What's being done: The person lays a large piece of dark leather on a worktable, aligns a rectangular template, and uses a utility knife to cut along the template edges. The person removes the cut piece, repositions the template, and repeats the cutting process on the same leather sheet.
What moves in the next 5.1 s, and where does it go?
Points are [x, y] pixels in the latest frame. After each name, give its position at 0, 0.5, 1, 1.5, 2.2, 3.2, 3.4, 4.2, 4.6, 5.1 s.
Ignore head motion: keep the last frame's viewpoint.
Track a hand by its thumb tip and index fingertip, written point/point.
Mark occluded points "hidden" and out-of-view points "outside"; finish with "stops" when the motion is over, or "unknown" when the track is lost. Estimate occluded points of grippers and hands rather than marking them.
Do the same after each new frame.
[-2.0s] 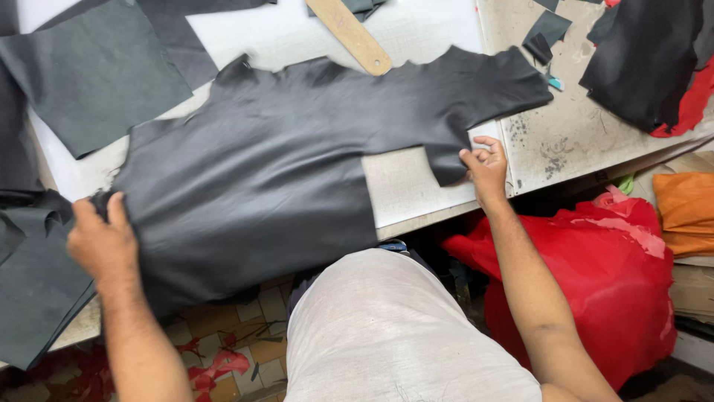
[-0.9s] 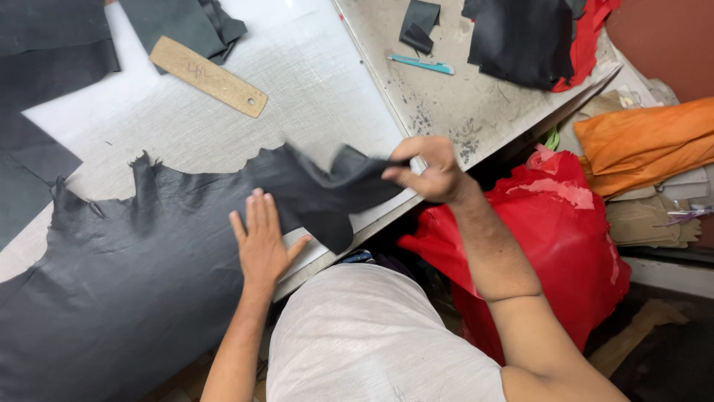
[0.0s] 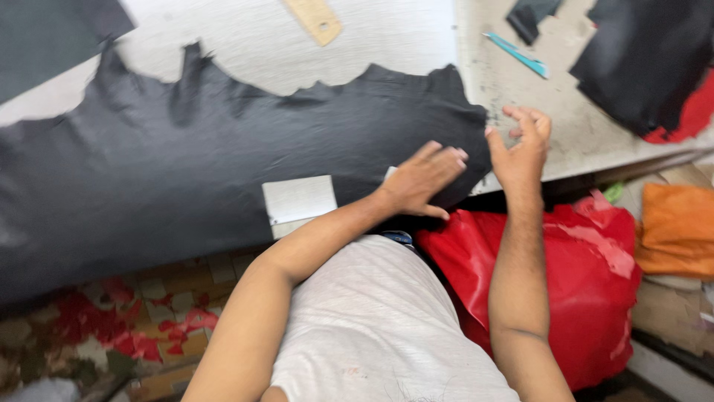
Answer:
large dark leather hide: [223, 156] [239, 176] [212, 154] [218, 144] [217, 124] [191, 164] [191, 159] [168, 153] stops
left hand: [450, 218]/[461, 162] [175, 191]/[142, 154] [55, 123]/[18, 102] outside [81, 117]/[67, 103] [385, 139]/[401, 107] [389, 137]/[407, 109] [387, 104]/[399, 61] [366, 51]/[372, 6] outside
right hand: [489, 129]/[504, 106] outside [204, 64]/[215, 22] [158, 51]/[155, 22] [464, 104]/[480, 93] [429, 128]/[449, 121] [448, 142]/[467, 135] [375, 139]/[387, 113] [386, 161]/[416, 130] [389, 157]/[421, 126]

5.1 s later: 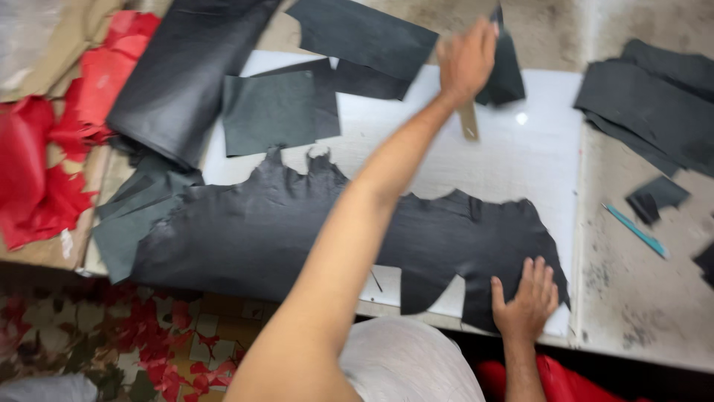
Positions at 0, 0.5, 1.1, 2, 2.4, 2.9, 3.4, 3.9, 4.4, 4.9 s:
long grey-green leather template: [502, 69] [386, 129] [349, 196] [292, 331] [407, 218] [420, 220] [421, 216] [415, 218] [368, 229] [398, 222]
left hand: [491, 28]/[485, 30] [359, 80]/[326, 48] [325, 239]/[320, 208] [153, 320]/[168, 326] [291, 212]/[282, 203] [340, 222]/[334, 200] [339, 214]/[330, 191] [344, 216]/[335, 196] [341, 218]/[333, 199] [338, 219]/[329, 204]
right hand: [493, 275]/[528, 256] [484, 271]/[516, 251] [394, 232]/[395, 208] [465, 314]/[458, 310] [522, 243]/[524, 231] [534, 234]/[543, 227] [531, 227]/[540, 220] [534, 231]/[544, 231] [464, 273]/[474, 263] [528, 251]/[544, 233]

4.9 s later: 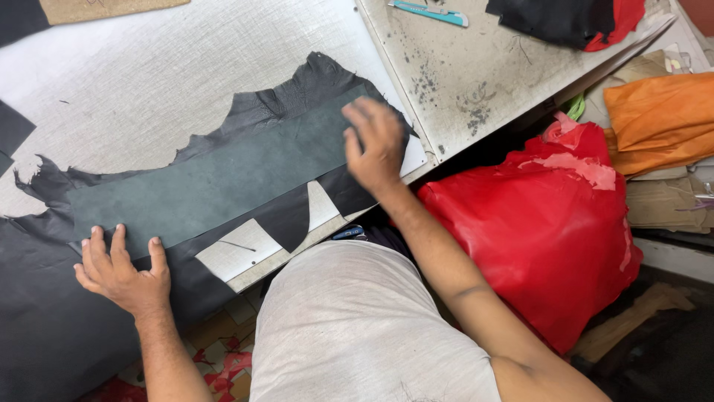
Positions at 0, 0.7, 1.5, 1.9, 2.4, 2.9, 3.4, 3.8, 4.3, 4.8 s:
large dark leather hide: [178, 274] [178, 274] [178, 274] [178, 274] [178, 274] [178, 274] [183, 281] [190, 277] [203, 257] [221, 246]
long grey-green leather template: [229, 179] [229, 173] [251, 173] [243, 177] stops
left hand: [154, 243]/[126, 239] [103, 266]/[48, 269] [45, 294]/[32, 295] outside [29, 201]/outside [175, 181]/[161, 181] [132, 175]/[112, 161] [60, 186]/[34, 189] [33, 181]/outside [134, 280]/[88, 269]
right hand: [344, 136]/[344, 109] [314, 144]/[320, 101] [240, 193]/[227, 168] [241, 196]/[229, 171] [247, 198]/[235, 173] [248, 211]/[243, 177] [249, 212]/[246, 177] [246, 210]/[239, 176] [244, 205]/[236, 170] [243, 204]/[232, 168]

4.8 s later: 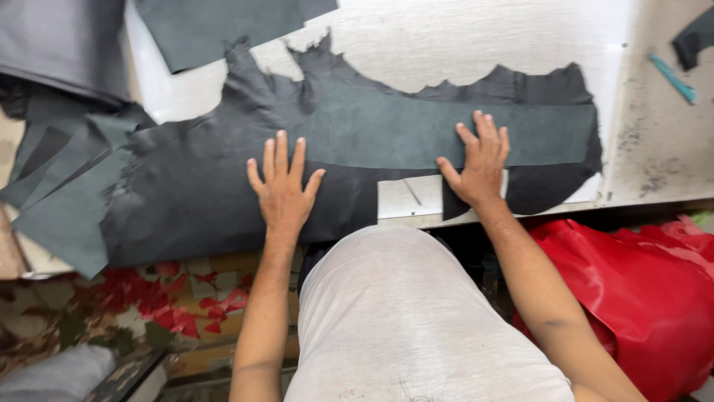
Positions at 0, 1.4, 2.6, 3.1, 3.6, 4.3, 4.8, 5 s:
teal utility knife: [673, 78] [667, 74] [143, 236] [143, 194] [141, 196] [180, 185] [226, 149] [228, 142]
left hand: [324, 172]/[302, 141] [311, 178]/[277, 156] [317, 190]/[282, 175] [317, 183]/[283, 169] [315, 182]/[278, 168] [305, 177]/[267, 167] stops
right hand: [440, 161]/[462, 127] [664, 86]/[668, 66] [246, 162]/[238, 170] [240, 128]/[233, 151] [250, 146]/[223, 147] [299, 150]/[269, 154] [320, 117]/[295, 129] [316, 111]/[296, 124]

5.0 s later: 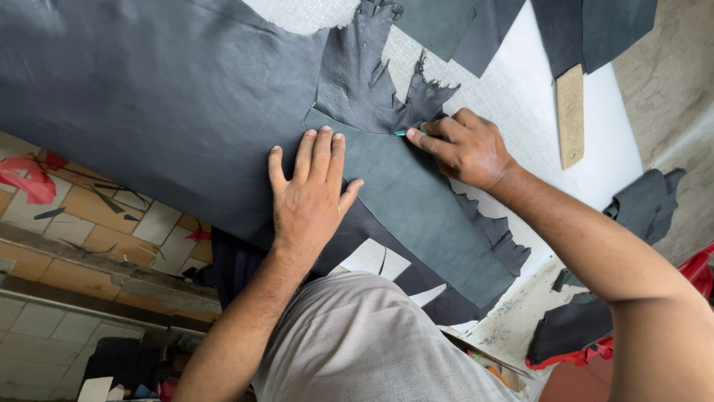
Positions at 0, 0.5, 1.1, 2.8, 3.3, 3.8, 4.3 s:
teal utility knife: [403, 133] [431, 121] [495, 152] [337, 154] [345, 134] [375, 138] [395, 192]
right hand: [431, 141]/[405, 132] [443, 129]/[433, 121] [498, 156]/[491, 145] [350, 171]/[341, 158] [352, 147]/[342, 134] [387, 151]/[375, 136] [403, 199]/[397, 187]

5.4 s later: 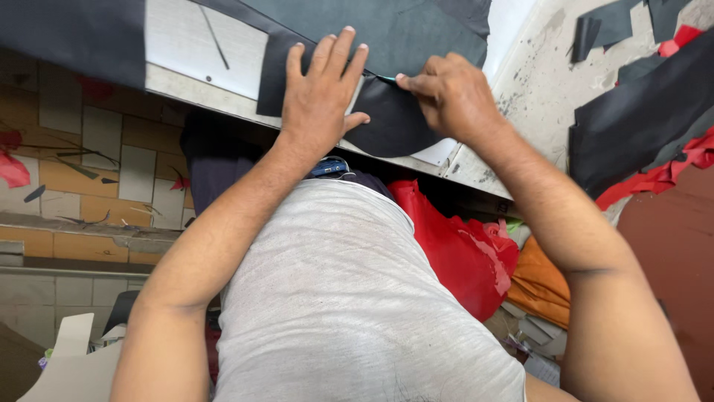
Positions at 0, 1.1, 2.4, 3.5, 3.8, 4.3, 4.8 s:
large dark leather hide: [78, 33] [78, 33] [78, 33] outside outside outside outside
teal utility knife: [390, 79] [518, 89] [503, 151] [338, 42] outside outside outside
left hand: [368, 118]/[366, 42] [511, 65]/[507, 59] [483, 49]/[484, 42] outside outside outside outside
right hand: [420, 89]/[405, 83] [507, 99]/[525, 84] [492, 154]/[511, 139] [339, 59]/[345, 31] outside outside [152, 31]/outside

